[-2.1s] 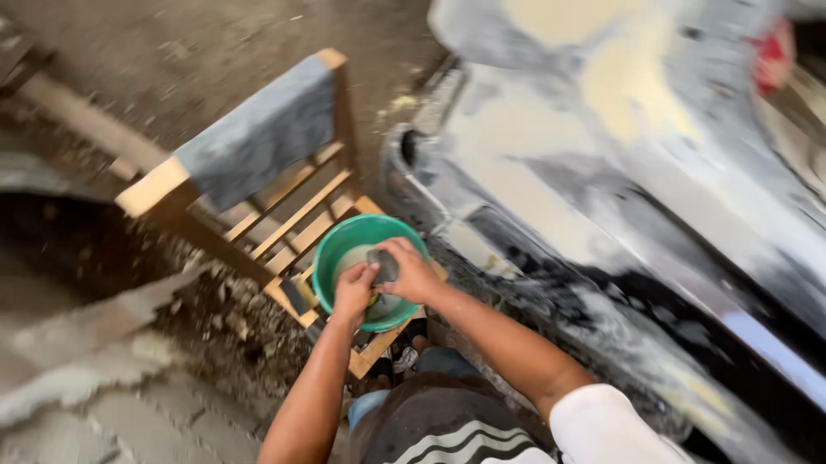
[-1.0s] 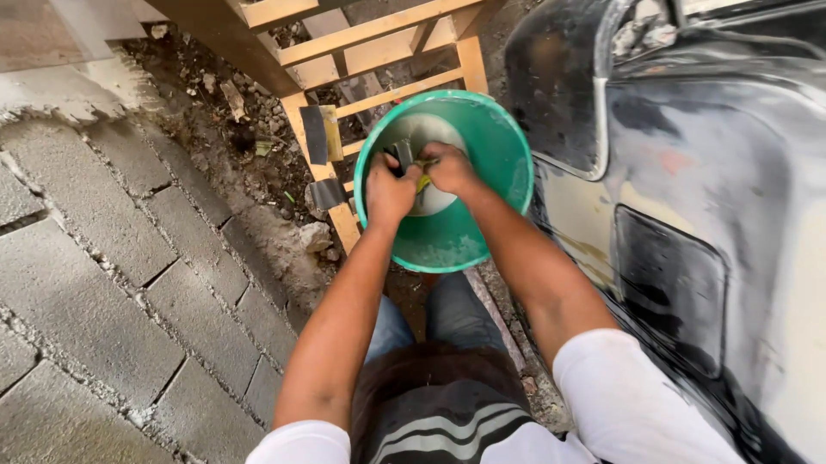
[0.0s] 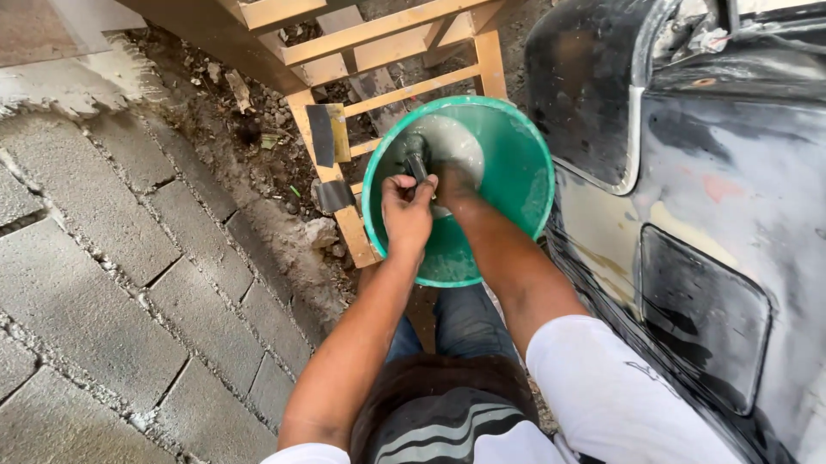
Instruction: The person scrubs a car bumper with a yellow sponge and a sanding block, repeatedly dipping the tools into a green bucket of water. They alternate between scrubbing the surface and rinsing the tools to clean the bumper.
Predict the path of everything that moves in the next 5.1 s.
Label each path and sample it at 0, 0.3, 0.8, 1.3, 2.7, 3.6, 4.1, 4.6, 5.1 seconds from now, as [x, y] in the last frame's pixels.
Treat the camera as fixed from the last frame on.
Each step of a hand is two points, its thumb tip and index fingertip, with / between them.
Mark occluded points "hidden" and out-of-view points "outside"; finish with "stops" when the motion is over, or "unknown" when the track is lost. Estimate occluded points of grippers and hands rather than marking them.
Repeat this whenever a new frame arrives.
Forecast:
yellow and grey sponge cloth: [451, 183] [451, 182] [458, 152] [453, 142] [514, 163] outside outside outside outside
sandpaper-wrapped sanding block: [416, 168] [413, 170] [446, 184] [434, 187] [497, 178] [787, 457] outside outside outside
left hand: [431, 177]/[414, 181] [427, 172]/[411, 180] [460, 193]/[443, 194] [446, 199]/[429, 201] [506, 190]/[494, 194] outside/[749, 459] outside outside outside
right hand: [434, 168]/[437, 165] [461, 187]/[465, 191] [469, 143]/[446, 144] [459, 149]/[460, 143] [542, 156]/[520, 149] outside outside outside outside

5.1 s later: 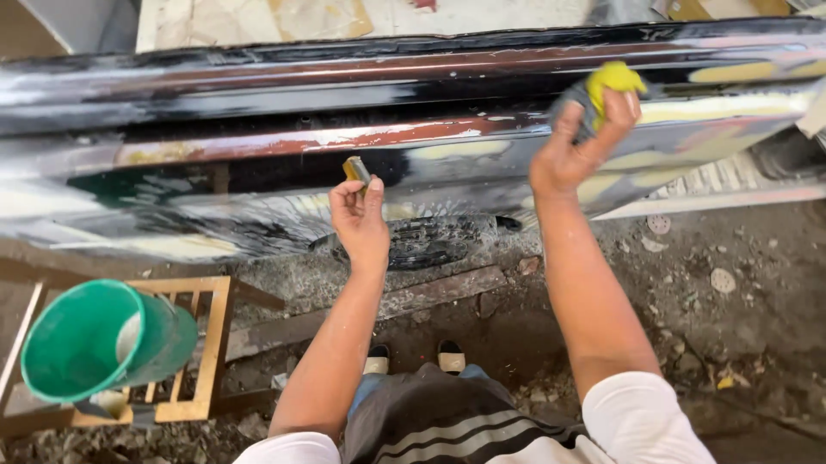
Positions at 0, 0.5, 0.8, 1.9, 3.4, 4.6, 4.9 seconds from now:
yellow and grey sponge cloth: [599, 95] [273, 59] [91, 73] [352, 138] hidden [275, 169] [266, 150]
sandpaper-wrapped sanding block: [356, 171] [261, 200] [123, 208] [230, 103] [259, 102] [242, 110] [173, 111]
left hand: [373, 188]/[360, 189] [283, 208]/[271, 212] [156, 217]/[139, 220] [218, 137]/[217, 102] [249, 141]/[257, 107] [222, 147]/[226, 122] [164, 147]/[161, 123]
right hand: [573, 101]/[602, 87] [262, 120]/[224, 84] [126, 126]/[40, 104] [353, 166]/[341, 145] [287, 185]/[278, 163] [279, 179]/[263, 157] [284, 180]/[266, 158]

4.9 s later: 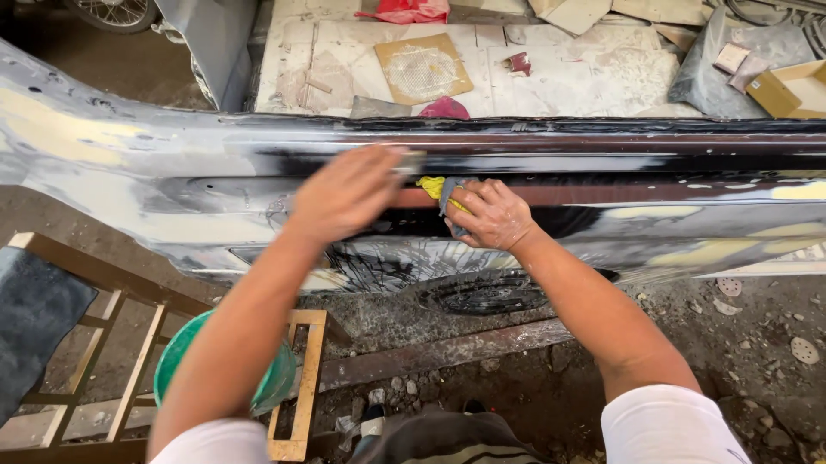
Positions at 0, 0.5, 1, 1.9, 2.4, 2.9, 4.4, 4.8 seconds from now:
yellow and grey sponge cloth: [444, 196] [437, 191] hidden hidden [444, 204] hidden [378, 203] [379, 207]
sandpaper-wrapped sanding block: [407, 162] [534, 157] [517, 160] [530, 160] [599, 180] [465, 178] [294, 164] [346, 164]
left hand: [388, 195]/[395, 173] [501, 189]/[511, 168] [492, 195]/[505, 174] [496, 204]/[513, 172] [559, 208]/[562, 195] [439, 208]/[452, 185] [269, 194]/[277, 160] [321, 195]/[336, 162]
right hand: [455, 225]/[446, 204] [459, 232]/[452, 197] [450, 232]/[442, 205] [460, 243]/[453, 206] [456, 245]/[445, 217] [441, 227]/[440, 208] [380, 228]/[377, 213] [378, 228]/[379, 214]

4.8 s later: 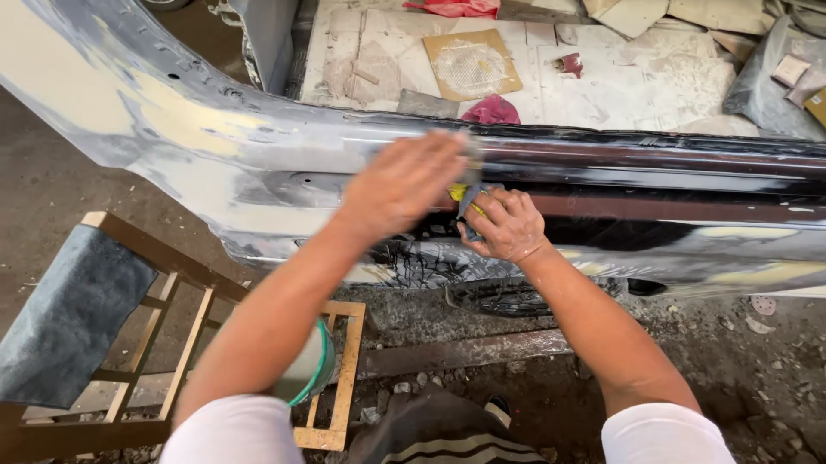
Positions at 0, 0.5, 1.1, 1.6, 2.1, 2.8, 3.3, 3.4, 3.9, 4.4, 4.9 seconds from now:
yellow and grey sponge cloth: [467, 202] [469, 197] [482, 193] [506, 206] [527, 199] [555, 191] [579, 196] [579, 196] [579, 197] [632, 197] [496, 118]
sandpaper-wrapped sanding block: [466, 157] [480, 152] [455, 154] [538, 155] [659, 171] [725, 177] [601, 155] [683, 164] [467, 160] [527, 161] [387, 158]
left hand: [433, 186]/[458, 154] [451, 186]/[474, 152] [438, 187]/[453, 159] [510, 197]/[528, 169] [620, 194]/[637, 174] [676, 200]/[690, 181] [573, 186]/[599, 160] [653, 186]/[682, 166] [450, 181]/[464, 171] [501, 188]/[520, 176] [394, 176]/[393, 164]
right hand: [462, 223]/[468, 209] [464, 223]/[468, 204] [479, 225]/[485, 204] [493, 226]/[504, 204] [530, 221]/[559, 191] [540, 227]/[561, 190] [554, 217]/[572, 202] [551, 223]/[570, 205] [555, 218]/[574, 205] [626, 210]/[634, 207] [452, 153]/[451, 142]

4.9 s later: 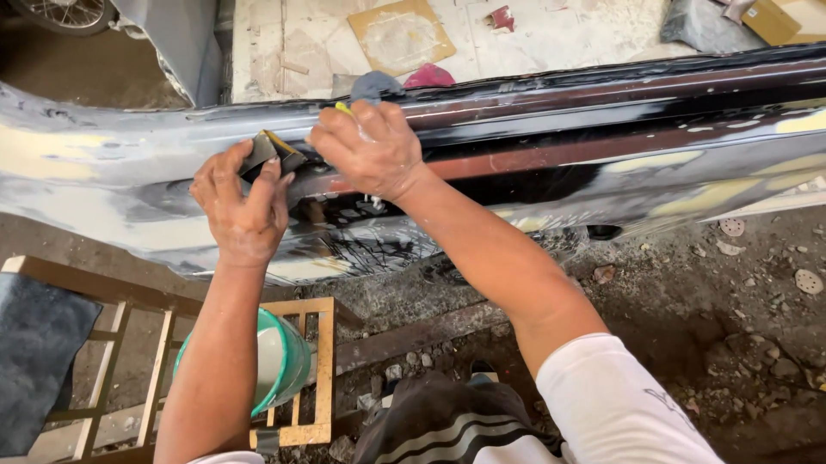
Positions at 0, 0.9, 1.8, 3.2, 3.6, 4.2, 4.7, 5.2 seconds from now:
yellow and grey sponge cloth: [366, 94] [781, 126] [650, 137] [660, 136] [660, 136] [647, 139] [645, 141] [705, 139]
sandpaper-wrapped sanding block: [270, 156] [588, 118] [582, 158] [456, 156] [490, 152] [537, 149] [606, 144] [642, 143]
left hand: [286, 173]/[275, 161] [566, 147]/[577, 132] [550, 178]/[571, 155] [445, 176]/[452, 161] [477, 173]/[486, 149] [521, 177]/[529, 155] [588, 173]/[595, 148] [611, 178]/[619, 157]
right hand: [330, 140]/[323, 129] [778, 115]/[793, 110] [620, 142]/[635, 131] [630, 137]/[642, 129] [631, 134]/[643, 129] [619, 138]/[631, 131] [625, 144]/[634, 131] [683, 141]/[694, 131]

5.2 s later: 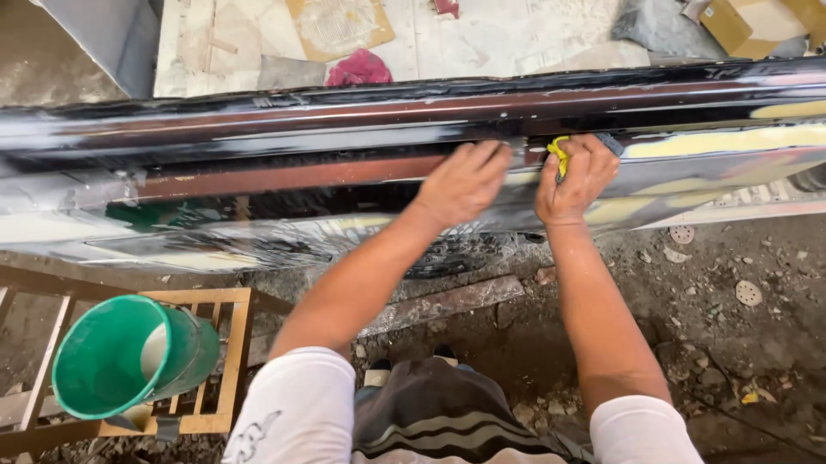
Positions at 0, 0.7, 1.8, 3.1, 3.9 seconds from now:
yellow and grey sponge cloth: [574, 151] [436, 160] [537, 207] [542, 125] [529, 103]
sandpaper-wrapped sanding block: [514, 152] [296, 185] [457, 191] [687, 113] [677, 104]
left hand: [484, 188]/[491, 167] [297, 205]/[293, 190] [453, 218]/[449, 193] [539, 145]/[554, 85] [525, 128]/[543, 69]
right hand: [553, 152]/[564, 142] [425, 154]/[431, 163] [542, 186]/[540, 188] [690, 122]/[716, 91] [662, 121]/[695, 103]

